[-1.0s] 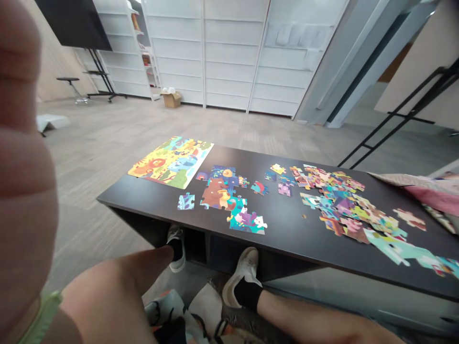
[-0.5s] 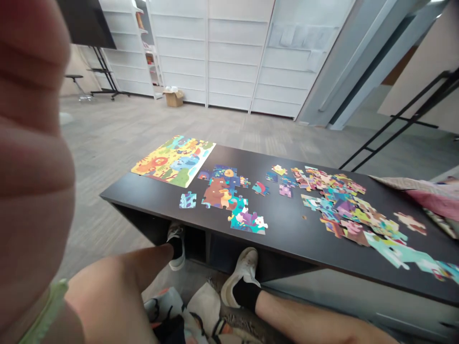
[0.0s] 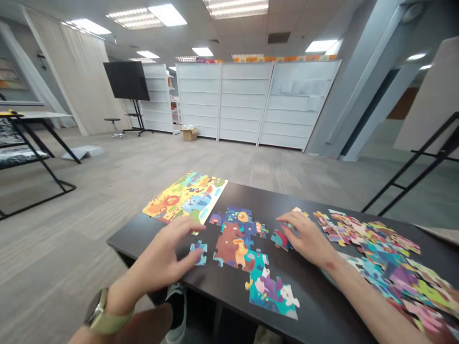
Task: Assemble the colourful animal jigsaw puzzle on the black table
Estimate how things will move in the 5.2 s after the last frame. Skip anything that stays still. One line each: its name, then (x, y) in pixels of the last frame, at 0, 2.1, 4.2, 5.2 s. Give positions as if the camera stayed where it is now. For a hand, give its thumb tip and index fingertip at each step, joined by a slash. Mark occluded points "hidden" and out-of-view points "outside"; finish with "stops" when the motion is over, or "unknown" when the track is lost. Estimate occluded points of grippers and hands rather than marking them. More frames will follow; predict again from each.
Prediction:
light blue leaf-pattern puzzle piece: (199, 253) (193, 259) (195, 276) (196, 271)
teal and red puzzle piece: (281, 239) (283, 222) (209, 250) (209, 251)
left hand: (196, 247)/(203, 228) (185, 264)/(201, 252) (201, 244)/(210, 247) (204, 248)/(213, 253)
right hand: (284, 221)/(277, 218) (288, 223)/(291, 216) (207, 282)/(194, 282) (196, 272)/(202, 278)

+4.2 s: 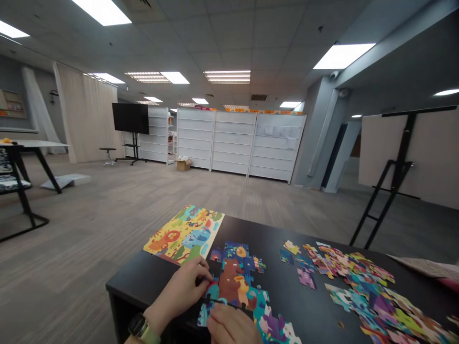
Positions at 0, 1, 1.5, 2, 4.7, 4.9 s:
blue and teal patterned puzzle piece: hidden hidden hidden hidden (339, 295) (295, 290)
left hand: (206, 282)/(214, 286) (209, 286)/(218, 292) (211, 290)/(218, 291) (207, 286)/(210, 297) (211, 301)/(216, 285) (215, 293)/(221, 284)
right hand: (217, 320)/(204, 322) (200, 316)/(206, 324) unknown

